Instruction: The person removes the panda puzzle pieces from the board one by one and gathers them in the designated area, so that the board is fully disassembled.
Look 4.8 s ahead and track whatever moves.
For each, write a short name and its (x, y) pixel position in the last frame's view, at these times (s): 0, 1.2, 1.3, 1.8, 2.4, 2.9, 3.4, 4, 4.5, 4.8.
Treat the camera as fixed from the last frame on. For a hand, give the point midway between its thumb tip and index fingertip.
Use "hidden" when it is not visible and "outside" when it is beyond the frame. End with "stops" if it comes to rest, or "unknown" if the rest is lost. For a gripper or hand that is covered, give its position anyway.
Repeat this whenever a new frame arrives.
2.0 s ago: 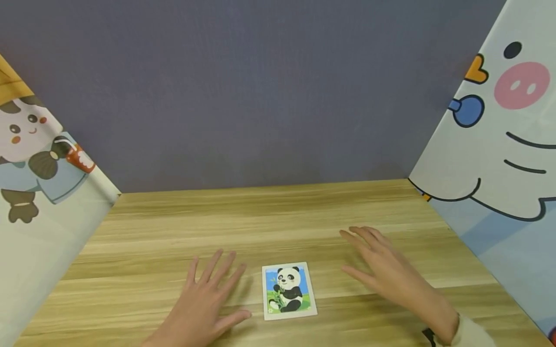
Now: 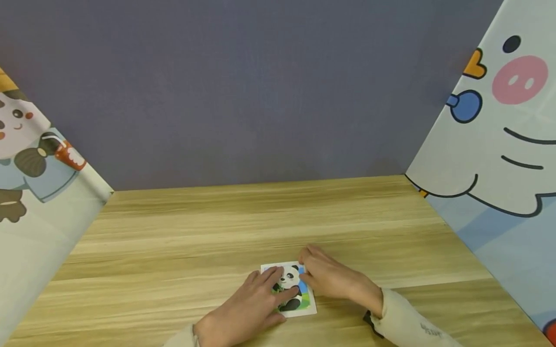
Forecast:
puzzle piece with panda ear and blue corner: (297, 272) (298, 272) (298, 272) (299, 271) (321, 258) (339, 249) (355, 243) (364, 250) stops
right hand: (301, 274) (303, 274) (304, 273) (304, 273) (325, 259) (343, 248) (360, 244) (369, 251) stops

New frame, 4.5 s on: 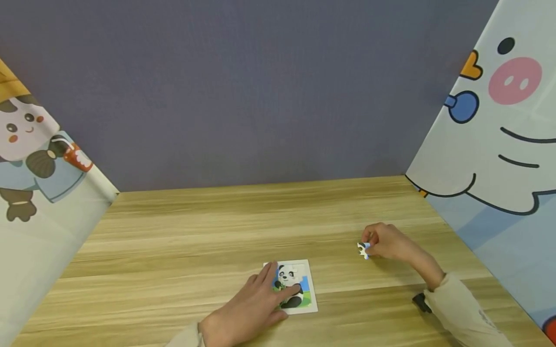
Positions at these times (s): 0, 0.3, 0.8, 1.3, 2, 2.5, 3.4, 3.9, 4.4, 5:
right hand: (369, 251) (369, 251) (368, 252) (334, 250) (292, 268) (291, 270) (293, 272) (294, 274) (294, 273) (292, 278)

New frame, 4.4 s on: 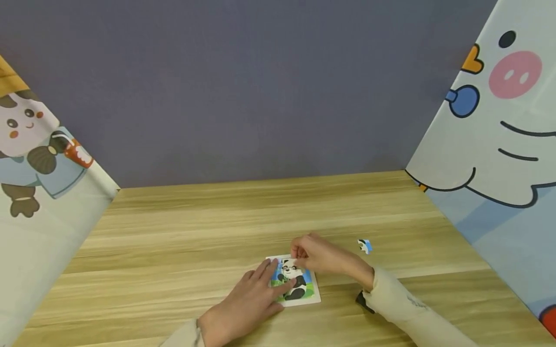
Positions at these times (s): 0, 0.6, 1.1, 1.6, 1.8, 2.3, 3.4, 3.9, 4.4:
puzzle piece with panda eyes: (288, 264) (287, 265) (288, 264) (315, 243) (327, 234) (339, 244) (340, 245) (341, 246) hidden
right hand: (297, 267) (294, 272) (297, 269) (318, 244) (332, 238) (343, 243) (345, 246) (346, 246) (331, 243)

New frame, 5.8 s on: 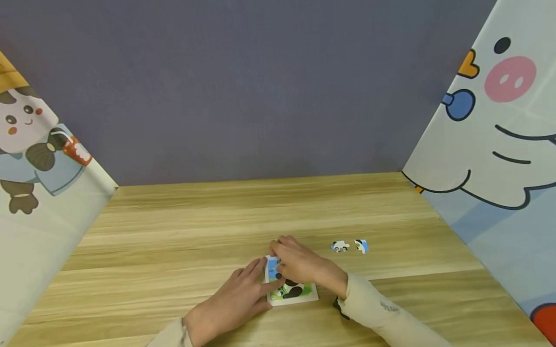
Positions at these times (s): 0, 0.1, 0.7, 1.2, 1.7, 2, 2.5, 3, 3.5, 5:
blue sky corner puzzle piece: (273, 264) (273, 264) (277, 259) (295, 248) (310, 239) (314, 240) (316, 246) stops
right hand: (276, 266) (277, 264) (281, 259) (297, 246) (314, 237) (319, 238) (319, 244) (319, 247) (318, 247) (303, 277)

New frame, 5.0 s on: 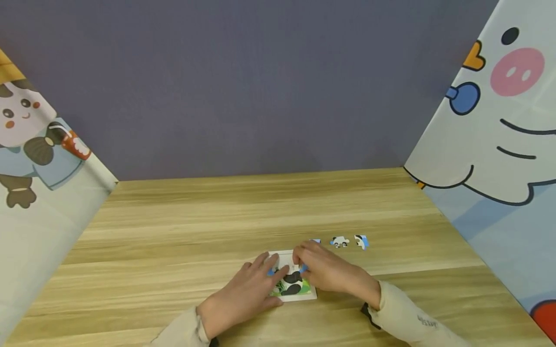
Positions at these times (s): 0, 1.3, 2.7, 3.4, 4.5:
puzzle piece with panda shoulder and blue edge: (301, 272) (307, 265) (370, 266) stops
left hand: (288, 288) (300, 309) (301, 306) (298, 304) (289, 302)
right hand: (301, 273) (315, 267) (372, 266) (370, 266) (368, 265)

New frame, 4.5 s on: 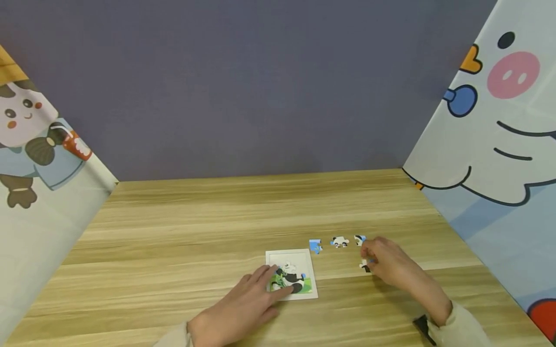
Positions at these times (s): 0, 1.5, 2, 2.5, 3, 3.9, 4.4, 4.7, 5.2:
puzzle piece with panda chin and chest: (290, 275) (289, 271) (289, 269) (292, 266) (330, 251) (347, 262) stops
right hand: (367, 265) (289, 276) (290, 276) (288, 267) (330, 250) (345, 261) stops

